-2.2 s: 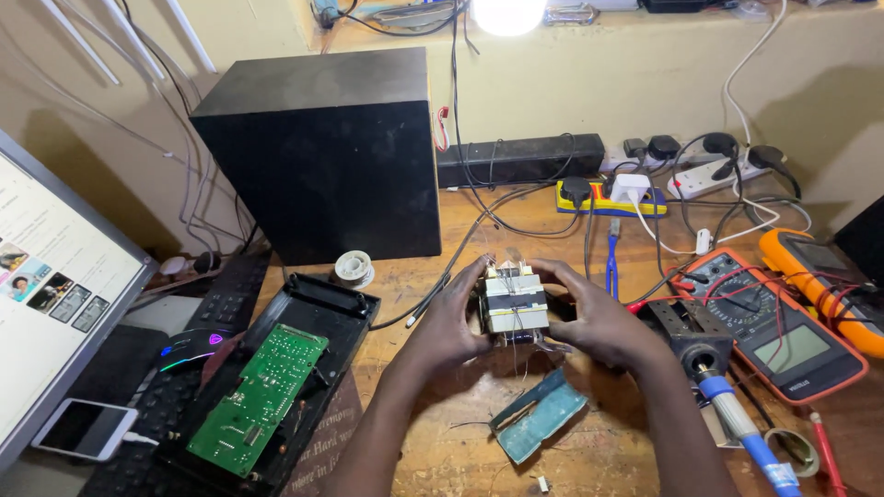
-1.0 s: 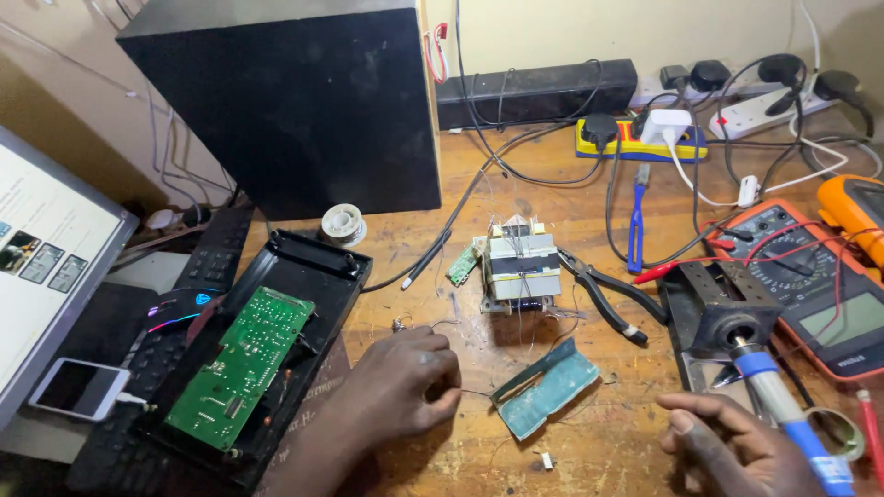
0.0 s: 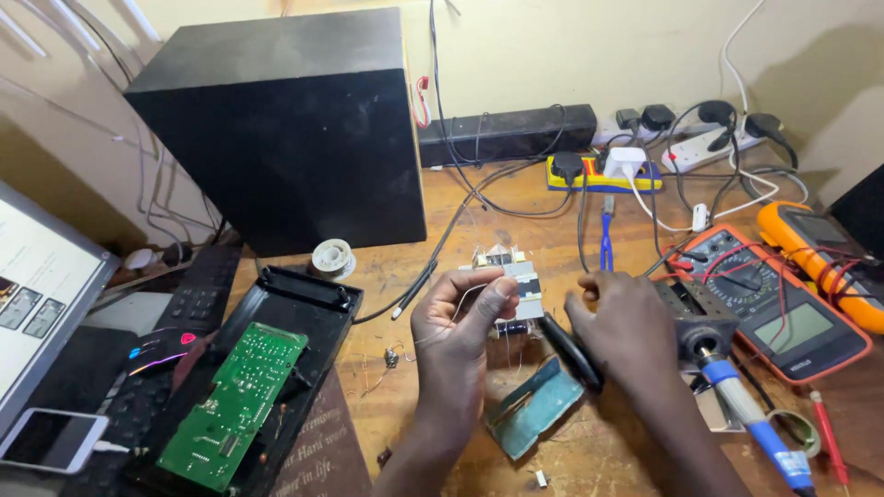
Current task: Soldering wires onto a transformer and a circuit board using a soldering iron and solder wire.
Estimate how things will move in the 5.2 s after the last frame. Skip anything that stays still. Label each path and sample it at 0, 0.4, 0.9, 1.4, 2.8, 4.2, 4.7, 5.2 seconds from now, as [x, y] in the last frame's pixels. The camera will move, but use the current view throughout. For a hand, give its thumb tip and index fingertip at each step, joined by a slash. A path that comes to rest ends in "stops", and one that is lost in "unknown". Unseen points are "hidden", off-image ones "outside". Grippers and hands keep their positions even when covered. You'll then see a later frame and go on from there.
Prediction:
black needle-nose pliers: [566, 338] [551, 340] [580, 294] [591, 302] [600, 306] [584, 301] [597, 288] [571, 323]
teal metal transformer cover: [535, 410] [513, 415] [559, 446] stops
thin white wire: [472, 290] [476, 298] [494, 281] [484, 246] [499, 337] [492, 308] [509, 274] [499, 278]
left hand: [506, 288]/[503, 279] [509, 291]/[507, 278] [521, 284]/[528, 281] [553, 258]/[552, 257] [576, 295]/[576, 297] [565, 284]/[565, 286] [564, 275]/[566, 275] [583, 285]/[572, 272]
right hand: [573, 303]/[578, 291] [524, 369]/[569, 350] [579, 313]/[558, 281] [595, 348]/[552, 370] [593, 367]/[551, 337] [572, 335]/[535, 310] [593, 324]/[568, 324] [562, 354]/[589, 315]

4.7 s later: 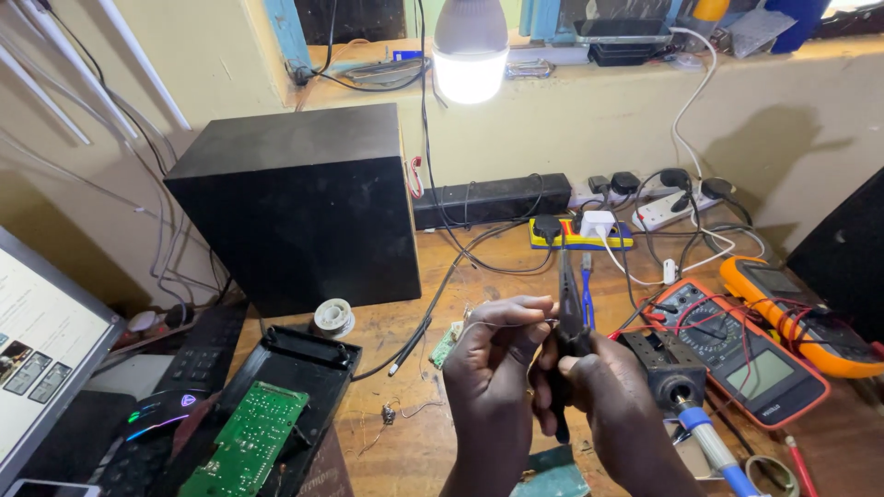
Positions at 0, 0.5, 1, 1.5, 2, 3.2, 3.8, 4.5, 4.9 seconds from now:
black needle-nose pliers: [569, 335] [558, 370] [564, 399] stops
thin white wire: [492, 324] [482, 328] [499, 342] [490, 350] [496, 352] [472, 348] [456, 339] [435, 352] [434, 347]
left hand: [537, 324]/[538, 325] [553, 333]/[543, 322] [534, 332]/[529, 326] [517, 337]/[511, 347] [517, 341]/[513, 345] [514, 338]/[512, 342] [475, 329]/[481, 334] [456, 337]/[465, 338] [457, 330]/[464, 327]
right hand: [568, 368]/[547, 368] [552, 400]/[574, 362] [543, 320]/[534, 326] [554, 304]/[543, 300] [537, 328]/[524, 316] [538, 326]/[524, 321] [542, 318]/[532, 293] [507, 383]/[496, 300] [506, 384]/[496, 301]

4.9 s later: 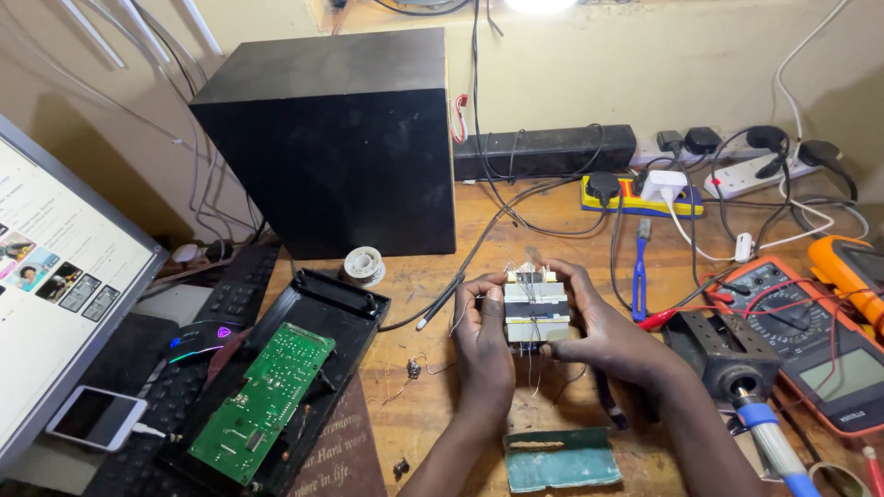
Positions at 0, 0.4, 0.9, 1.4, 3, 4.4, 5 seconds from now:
blue-handled soldering iron: [769, 438] [769, 438] [769, 438] [769, 438] hidden [668, 323] [610, 312]
thin white wire: [466, 306] [461, 289] [485, 351] [471, 322] [477, 338] [471, 327] [472, 330]
left hand: [492, 291]/[500, 288] [502, 270]/[507, 272] [501, 259]/[505, 265] [489, 303]/[487, 306] [491, 309]/[484, 313] [477, 304]/[475, 306] [478, 306]/[474, 307]
right hand: [541, 353]/[538, 262] [528, 340]/[554, 262] [509, 339]/[566, 272] [649, 429]/[643, 397] unknown

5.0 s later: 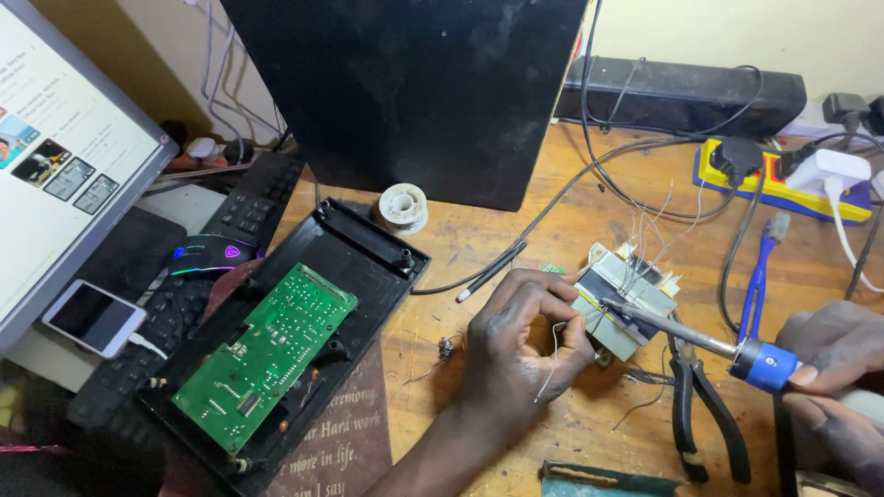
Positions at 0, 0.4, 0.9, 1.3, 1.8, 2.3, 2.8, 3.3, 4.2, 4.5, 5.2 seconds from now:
blue-handled soldering iron: [772, 369] [771, 372] [778, 373] [782, 370] [787, 369] [793, 372] [810, 368] [796, 398] outside outside outside
short piece of solder wire: hidden hidden hidden hidden hidden hidden hidden hidden [508, 371] [504, 375] [526, 352]
left hand: [572, 318]/[569, 320] [574, 318]/[570, 321] [572, 317]/[570, 323] [572, 317]/[570, 323] [572, 320]/[570, 323] [576, 321]/[573, 324] [618, 342]/[589, 287] [599, 330]/[587, 288] [479, 353]/[510, 324] [487, 380]/[476, 374] [505, 334]/[487, 339]
right hand: [797, 397]/[803, 382] [783, 402]/[803, 394] [803, 408]/[800, 386] [800, 404]/[809, 383] [808, 407]/[811, 382] [806, 408]/[821, 390] [818, 400]/[833, 380] [813, 432]/[834, 408] outside outside [873, 481]/outside

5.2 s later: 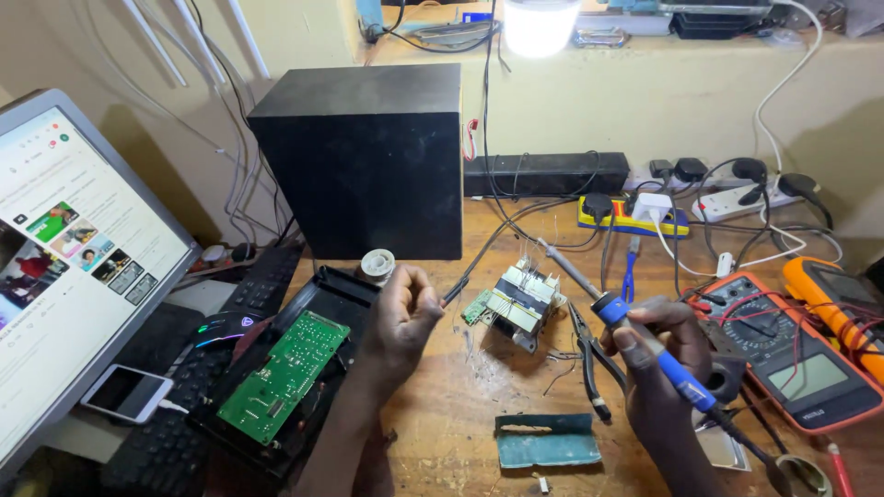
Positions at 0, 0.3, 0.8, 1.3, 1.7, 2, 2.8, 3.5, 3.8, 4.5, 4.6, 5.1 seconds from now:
blue-handled soldering iron: [624, 322] [623, 346] [626, 344] [626, 344] [626, 344] [626, 338] [601, 336] [595, 341] [593, 341] [597, 348] stops
short piece of solder wire: [449, 302] [509, 291] [510, 289] [511, 287] [508, 286] [465, 297] [468, 306] stops
left hand: [436, 294]/[429, 302] [493, 293]/[492, 298] [490, 289]/[499, 289] [493, 290]/[500, 288] [491, 288]/[499, 287] [448, 308]/[456, 304] [447, 321]/[458, 314] stops
right hand: [626, 334]/[640, 321] [626, 347]/[634, 340] [633, 348]/[639, 341] [633, 349]/[638, 342] [633, 349]/[640, 341] [634, 347]/[639, 336] [619, 349]/[617, 331] [604, 356]/[608, 336] [602, 356]/[605, 336] [605, 364]/[610, 346] stops

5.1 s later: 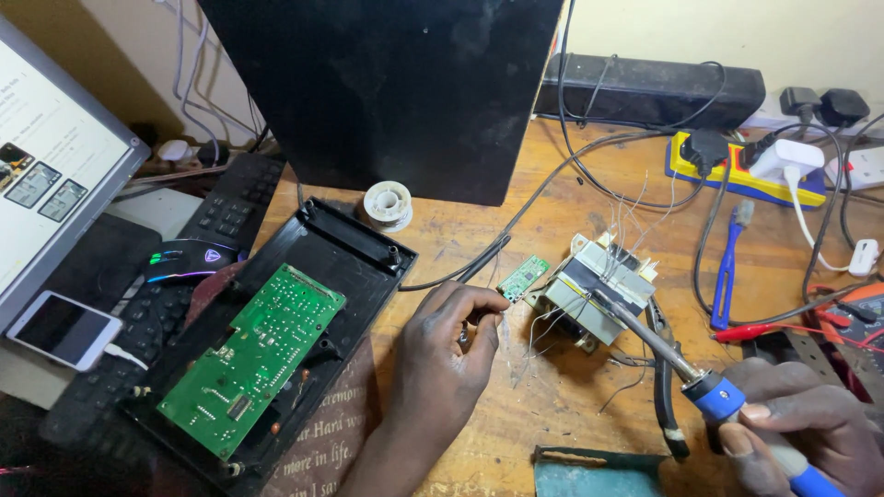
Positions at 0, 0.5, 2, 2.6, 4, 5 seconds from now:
grey transformer with wire leads: [599, 290] [599, 290] [599, 289] [607, 297] [635, 303] [637, 303]
blue-handled soldering iron: [724, 403] [721, 406] [781, 400] [786, 397] [749, 452] [744, 456]
left hand: [489, 320]/[506, 309] [489, 321]/[506, 309] [562, 323]/[615, 226] [599, 347]/[610, 247] [640, 356]/[616, 262] [644, 358]/[617, 263]
right hand: [731, 430]/[754, 411] [725, 430]/[747, 412] [799, 429]/[820, 417] [805, 427]/[831, 414] [753, 483]/[782, 473] [731, 481]/[773, 482]

